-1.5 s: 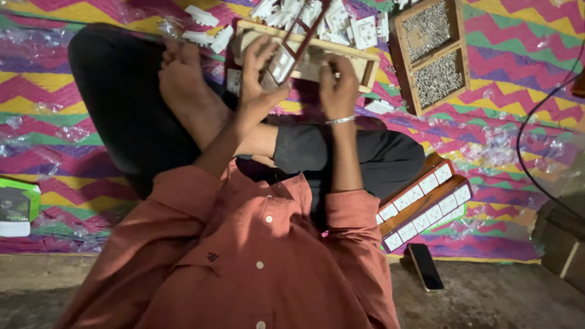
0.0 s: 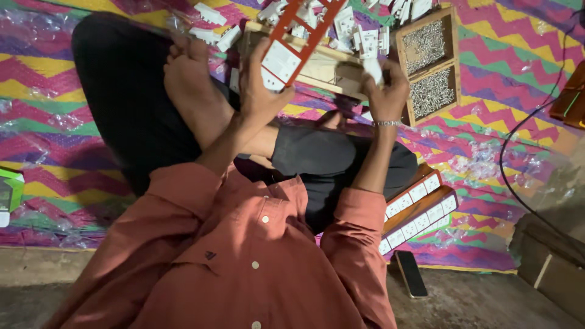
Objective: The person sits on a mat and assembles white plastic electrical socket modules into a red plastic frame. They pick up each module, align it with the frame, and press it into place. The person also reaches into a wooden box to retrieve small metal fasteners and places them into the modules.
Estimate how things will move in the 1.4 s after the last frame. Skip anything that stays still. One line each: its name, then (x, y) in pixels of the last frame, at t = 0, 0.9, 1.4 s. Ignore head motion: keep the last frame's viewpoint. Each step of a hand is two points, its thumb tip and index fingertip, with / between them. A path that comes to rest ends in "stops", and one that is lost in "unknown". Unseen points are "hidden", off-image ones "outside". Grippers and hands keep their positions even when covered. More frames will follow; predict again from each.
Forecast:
red plastic socket frame: (300, 35) (337, 32) (338, 62)
white socket module: (372, 69) (342, 74) (322, 69)
left hand: (291, 83)/(267, 41) (295, 96)/(286, 48) (296, 106)/(308, 71)
right hand: (370, 73)/(383, 60) (362, 77)/(362, 64) (328, 70)/(331, 55)

